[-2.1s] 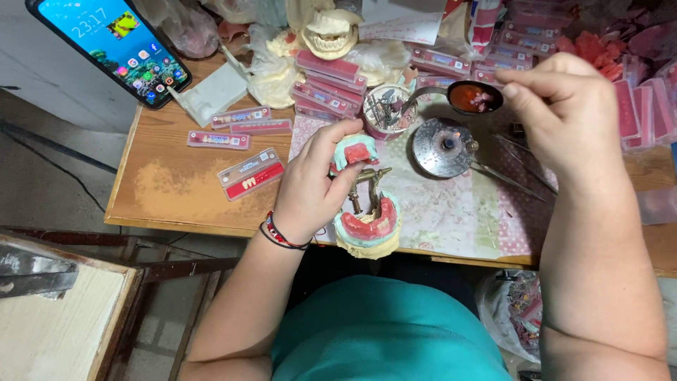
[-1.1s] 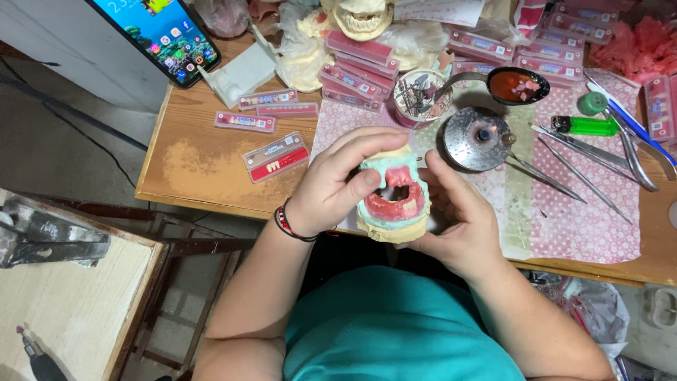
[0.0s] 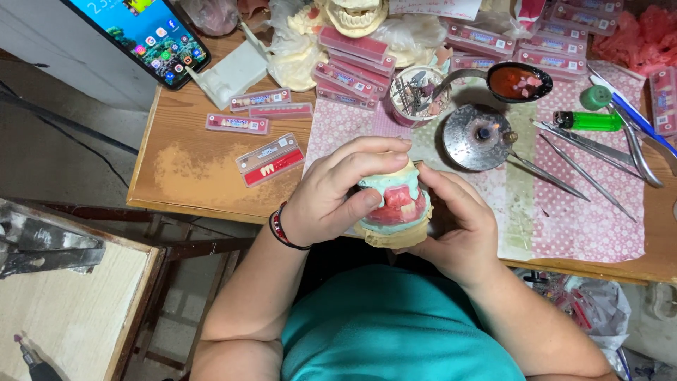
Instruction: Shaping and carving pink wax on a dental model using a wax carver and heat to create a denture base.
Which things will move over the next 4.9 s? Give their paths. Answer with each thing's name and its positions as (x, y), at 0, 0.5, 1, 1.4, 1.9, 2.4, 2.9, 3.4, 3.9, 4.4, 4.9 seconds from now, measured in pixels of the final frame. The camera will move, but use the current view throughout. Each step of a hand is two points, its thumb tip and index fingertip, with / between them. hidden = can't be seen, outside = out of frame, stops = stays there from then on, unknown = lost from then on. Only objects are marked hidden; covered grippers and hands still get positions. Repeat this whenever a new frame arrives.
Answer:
left hand: (373, 196)/(402, 162) (371, 205)/(403, 174) (372, 208)/(402, 177) (379, 212)/(410, 176) (387, 231)/(411, 177) (405, 250)/(411, 177) (403, 249)/(409, 173) (405, 250)/(409, 175) (408, 251)/(409, 174) (368, 249)/(407, 171) (375, 192)/(399, 155)
right hand: (393, 238)/(423, 171) (394, 239)/(422, 178) (396, 238)/(423, 179) (388, 237)/(425, 175) (389, 238)/(424, 177) (396, 243)/(425, 180) (395, 246)/(425, 177) (395, 243)/(425, 178) (393, 245)/(425, 178) (400, 247)/(424, 197) (396, 244)/(418, 203)

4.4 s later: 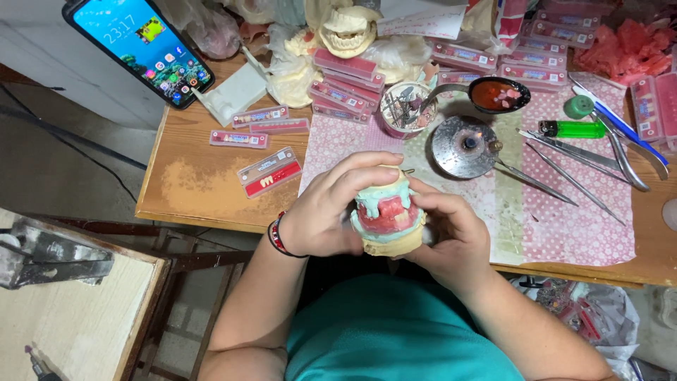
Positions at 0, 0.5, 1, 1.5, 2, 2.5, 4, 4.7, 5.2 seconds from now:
metal wax carver: (537, 184) (537, 184) (537, 184) (538, 181) (538, 177) (545, 184) (459, 230) (445, 231) (439, 237)
left hand: (357, 249)/(395, 176) (365, 196)/(388, 162) (356, 171)/(378, 139) (370, 177)/(381, 135) (368, 163)/(373, 130) (383, 171)/(388, 135) (380, 175)/(397, 139) (381, 171)/(402, 136) (381, 170)/(401, 137)
right hand: (394, 251)/(415, 202) (390, 248)/(410, 208) (489, 213)/(511, 199) (570, 197)/(556, 181) (530, 169)/(533, 164) (536, 172)/(535, 170) (418, 203)/(440, 218) (406, 199)/(425, 211) (405, 201)/(420, 215)

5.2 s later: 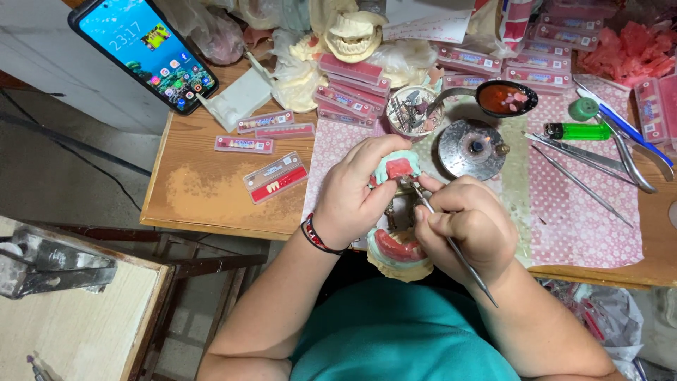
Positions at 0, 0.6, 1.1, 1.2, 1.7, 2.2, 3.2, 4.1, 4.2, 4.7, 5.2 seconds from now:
metal wax carver: (453, 243) (452, 243) (454, 237) (458, 232) (484, 209) (467, 233) (458, 233) (466, 222) (464, 233) (446, 238) (442, 239)
right hand: (414, 207)/(429, 220) (415, 203)/(428, 216) (412, 194)/(431, 215) (419, 192)/(436, 212) (429, 179)/(452, 191) (421, 202)/(446, 217) (420, 190)/(439, 213) (432, 196)/(459, 212) (422, 197)/(449, 216) (410, 191)/(431, 221) (407, 195)/(426, 220)

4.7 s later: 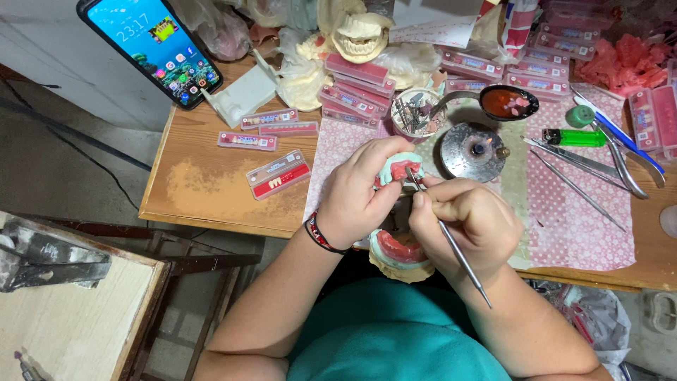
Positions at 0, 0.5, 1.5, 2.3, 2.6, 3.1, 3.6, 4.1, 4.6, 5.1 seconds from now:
dental model on hinged articulator: (401, 217) (401, 217) (402, 219) (395, 208) (397, 206) stops
metal wax carver: (449, 237) (444, 237) (502, 234) (576, 205) (515, 174) (538, 182) stops
left hand: (395, 176)/(411, 145) (397, 177)/(413, 146) (393, 181)/(406, 148) (390, 177)/(404, 144) (394, 176)/(404, 136) (391, 176)/(401, 136) (395, 176)/(405, 137) (391, 182)/(403, 135) (397, 181)/(407, 143) (400, 183)/(406, 137)
right hand: (416, 189)/(435, 219) (412, 193)/(430, 218) (473, 195)/(487, 213) (589, 192)/(575, 164) (544, 191)/(531, 177) (521, 120)/(516, 114) (520, 123)/(524, 106) (527, 77)/(528, 66) (637, 143)/(615, 152) (590, 90)/(577, 101)

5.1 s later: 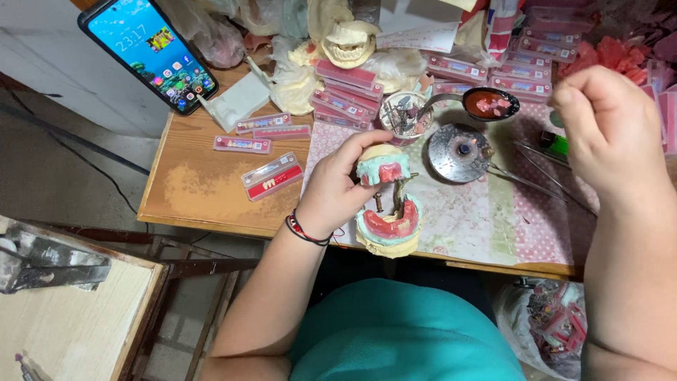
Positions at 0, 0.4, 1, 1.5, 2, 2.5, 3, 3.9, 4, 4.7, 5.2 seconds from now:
plastic case of front denture teeth: (242, 145) (242, 145) (242, 145) (233, 152) (215, 205) (258, 201) (262, 201) (272, 187) (275, 184) (280, 173) (265, 175)
clear case of denture teeth on red strip: (272, 176) (272, 176) (272, 176) (263, 173) (251, 154) (258, 150) stops
left hand: (387, 183)/(391, 139) (341, 183)/(342, 144) (243, 178)/(247, 167) (211, 171)/(208, 152) (197, 221)/(181, 197) (240, 217)/(234, 201) (242, 217)/(235, 197) (247, 209)/(238, 187) (249, 205)/(242, 188) (262, 192)/(259, 194) (242, 194)/(246, 185)
right hand: (564, 92)/(554, 102) (564, 89)/(569, 64) (387, 319)/(372, 296) (235, 257)/(243, 190) (227, 224)/(217, 173) (257, 205)/(250, 198) (253, 194)/(247, 195) (280, 219)/(256, 189) (282, 220)/(258, 188) (283, 219)/(265, 185) (279, 225)/(255, 189)

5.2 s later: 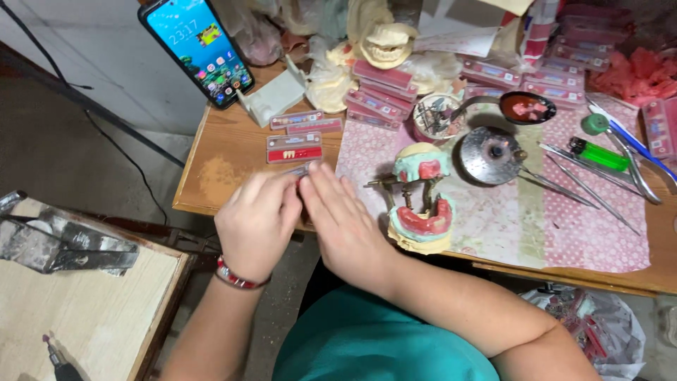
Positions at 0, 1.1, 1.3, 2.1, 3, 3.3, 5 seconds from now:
plastic case of front denture teeth: (300, 171) (286, 180) stops
small white denture tooth: hidden (304, 337) (271, 349) hidden hidden hidden hidden
black rotary handpiece: (62, 365) (62, 365) (62, 365) outside (167, 347) (172, 339) (207, 301)
left hand: (289, 187)/(294, 178) (299, 336)/(299, 328) (267, 351)/(266, 346) outside outside outside unknown
right hand: (322, 220)/(303, 183) (303, 333)/(302, 335) (293, 351)/(272, 352) outside (151, 350)/(141, 340) (157, 342)/(152, 338) (201, 307)/(211, 319)

